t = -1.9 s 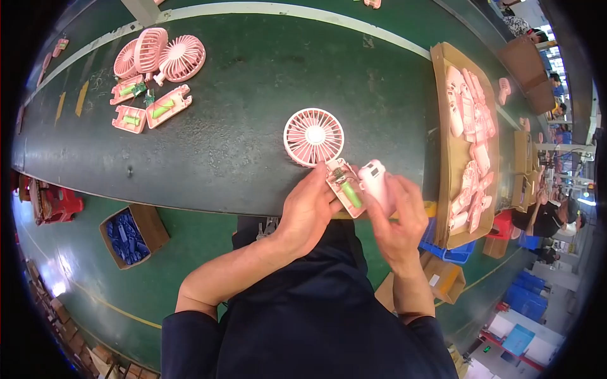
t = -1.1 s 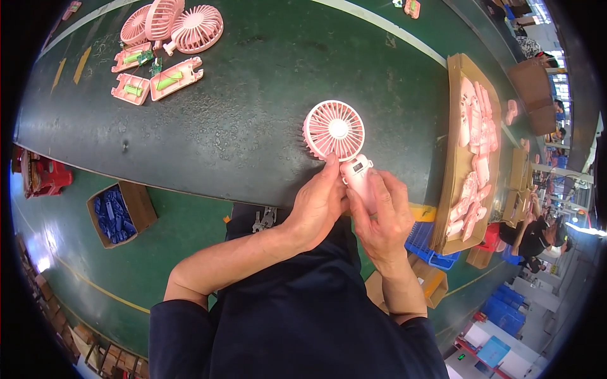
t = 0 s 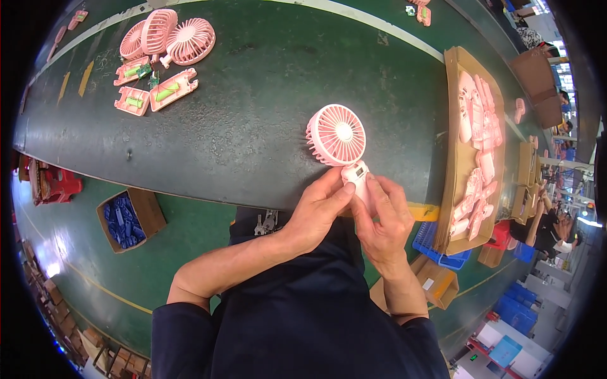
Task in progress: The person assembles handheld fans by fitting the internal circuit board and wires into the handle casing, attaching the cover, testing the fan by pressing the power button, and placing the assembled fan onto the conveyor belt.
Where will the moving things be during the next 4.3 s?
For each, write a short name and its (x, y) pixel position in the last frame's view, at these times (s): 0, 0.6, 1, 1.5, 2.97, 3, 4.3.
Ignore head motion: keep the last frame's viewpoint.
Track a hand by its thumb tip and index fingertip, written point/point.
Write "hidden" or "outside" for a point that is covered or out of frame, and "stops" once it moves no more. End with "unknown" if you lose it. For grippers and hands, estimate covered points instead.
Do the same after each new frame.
pink handheld fan with green battery: (343, 152) (347, 153) (344, 154) (341, 156) (305, 126) (307, 127) (321, 106)
pink handle cover: (359, 186) (365, 187) (362, 187) (356, 196) (313, 170) (315, 169) (326, 151)
pink fan with open handle and loose circuit board: (421, 9) (421, 9) (421, 9) (421, 9) (454, 27) (454, 29) (237, 78)
left hand: (350, 183)/(362, 167) (346, 182)/(361, 167) (348, 183)/(362, 167) (340, 178)/(355, 168) (314, 160)/(319, 138) (315, 160)/(321, 138) (322, 135)/(331, 121)
right hand: (354, 195)/(370, 177) (359, 196)/(375, 175) (356, 194)/(372, 176) (360, 207)/(372, 189) (445, 45)/(445, 45) (445, 47)/(444, 48) (366, 132)/(368, 117)

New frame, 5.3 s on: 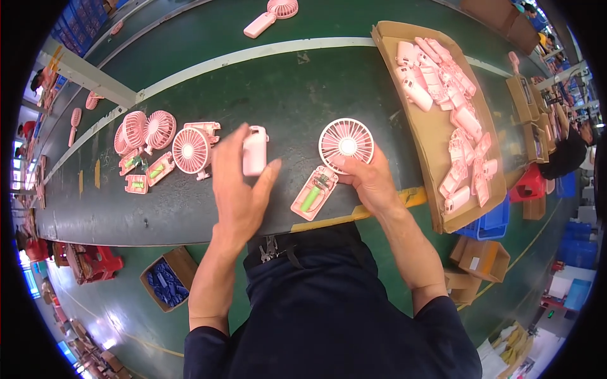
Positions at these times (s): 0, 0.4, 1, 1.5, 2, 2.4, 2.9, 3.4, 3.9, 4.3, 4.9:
pink handheld fan with green battery: (336, 161) (318, 180) (321, 177) (320, 175) (323, 175) (325, 175) (274, 182) (280, 180) (303, 122) (285, 27) (333, 30)
pink handle cover: (254, 151) (247, 135) (247, 135) (247, 135) (247, 135) (247, 135) (247, 135) (305, 127) (328, 135) (348, 143) (348, 143)
left hand: (272, 165)/(243, 128) (308, 194)/(325, 195) (312, 197)/(325, 193) (311, 196)/(324, 194) (314, 199)/(326, 195) (317, 200)/(325, 191) (267, 204)/(282, 195) (269, 205)/(284, 192) (287, 175)/(292, 156) (301, 201)/(301, 181) (171, 77)/(169, 59)
right hand: (338, 157)/(338, 137) (324, 166)/(333, 148) (324, 198)/(320, 195) (324, 198)/(321, 194) (325, 200)/(325, 195) (327, 195)/(325, 195) (293, 182)/(296, 183) (306, 155)/(305, 140) (296, 135)/(296, 137) (275, 30)/(282, 35) (324, 44)/(325, 33)

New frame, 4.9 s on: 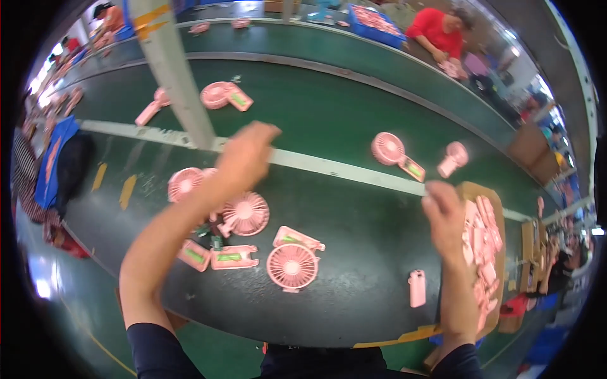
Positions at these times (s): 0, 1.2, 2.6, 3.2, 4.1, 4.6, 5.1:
pink handle cover: (417, 288) (432, 283) (424, 279) stops
pink fan with labeled green battery and circuit board: (226, 96) (392, 229) (391, 310) (404, 321) (420, 335) (418, 335) (401, 363)
left hand: (269, 151)/(274, 130) (347, 241)/(355, 229) (348, 294)/(345, 265) (372, 303)/(379, 290) (372, 335)/(374, 306) (375, 324)/(381, 300) (359, 307)/(364, 313)
right hand: (427, 201)/(430, 189) (421, 291)/(437, 278) (384, 312)/(396, 300) (386, 322)/(390, 315) (407, 331)/(424, 292) (431, 331)/(428, 288) (395, 368)/(427, 333)

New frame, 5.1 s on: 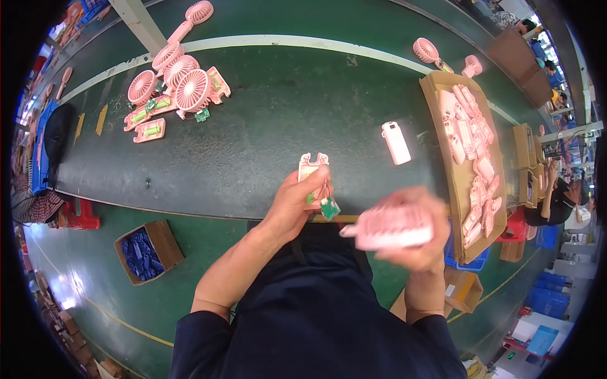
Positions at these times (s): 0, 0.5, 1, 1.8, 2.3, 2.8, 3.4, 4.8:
pink fan with labeled green battery and circuit board: (372, 224) (358, 206) (352, 213) (312, 175) (333, 191) stops
left hand: (319, 169)/(329, 181) (342, 223)/(344, 207) (341, 226)/(345, 231) (308, 184)/(326, 188) (330, 204)/(343, 205) stops
right hand: (375, 252)/(407, 191) (368, 210)/(381, 160) (357, 215)/(355, 168) (352, 214)/(358, 204) (348, 205)/(351, 195) (345, 212)/(348, 196) (354, 223)/(349, 210) (349, 204)/(355, 194)

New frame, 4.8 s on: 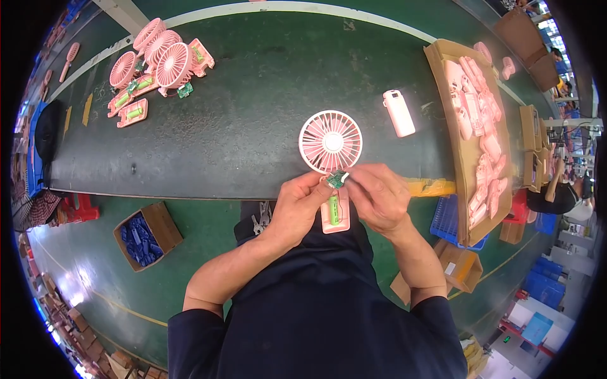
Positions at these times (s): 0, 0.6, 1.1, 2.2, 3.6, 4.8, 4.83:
pink fan with labeled green battery and circuit board: (332, 163) (325, 161) (326, 163) (327, 165) (316, 150) (307, 141) (305, 141)
left hand: (329, 180)/(343, 177) (322, 176)/(338, 178) (318, 173)/(339, 176) (323, 177)/(341, 180) (319, 170)/(335, 166) (312, 156)/(330, 155) (312, 155)/(330, 154)
right hand: (347, 180)/(352, 169) (348, 199)/(346, 193) (346, 189)/(344, 182) (347, 202)/(345, 188) (336, 174)/(330, 155) (333, 204)/(334, 177) (332, 203)/(335, 176)

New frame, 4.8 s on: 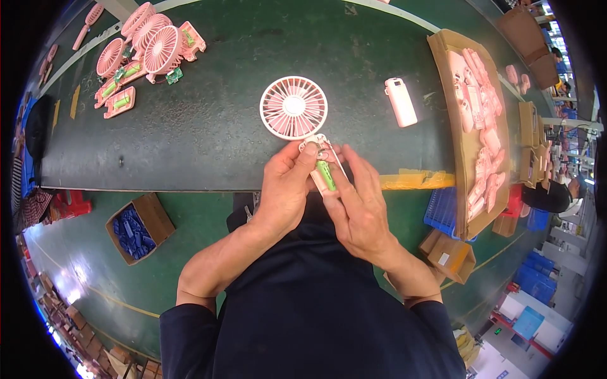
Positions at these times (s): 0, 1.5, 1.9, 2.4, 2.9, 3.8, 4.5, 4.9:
pink handle cover: (400, 102) (400, 102) (400, 102) (393, 107) (371, 155) (386, 138) (336, 156) (335, 156)
pink fan with labeled green battery and circuit board: (303, 129) (317, 133) (312, 133) (307, 130) (309, 128) (309, 128) stops
left hand: (310, 144)/(329, 143) (321, 153)/(335, 148) (316, 148)/(332, 148) (306, 139)/(330, 138) (297, 134)/(332, 132) (295, 137)/(331, 131) (297, 137)/(337, 134) (306, 141)/(337, 135)
right hand: (331, 194)/(334, 166) (350, 181)/(345, 162) (359, 167)/(358, 145) (392, 118)/(402, 101) (389, 121)/(398, 111) (382, 149)/(395, 130) (338, 167)/(344, 140) (331, 170)/(338, 143)

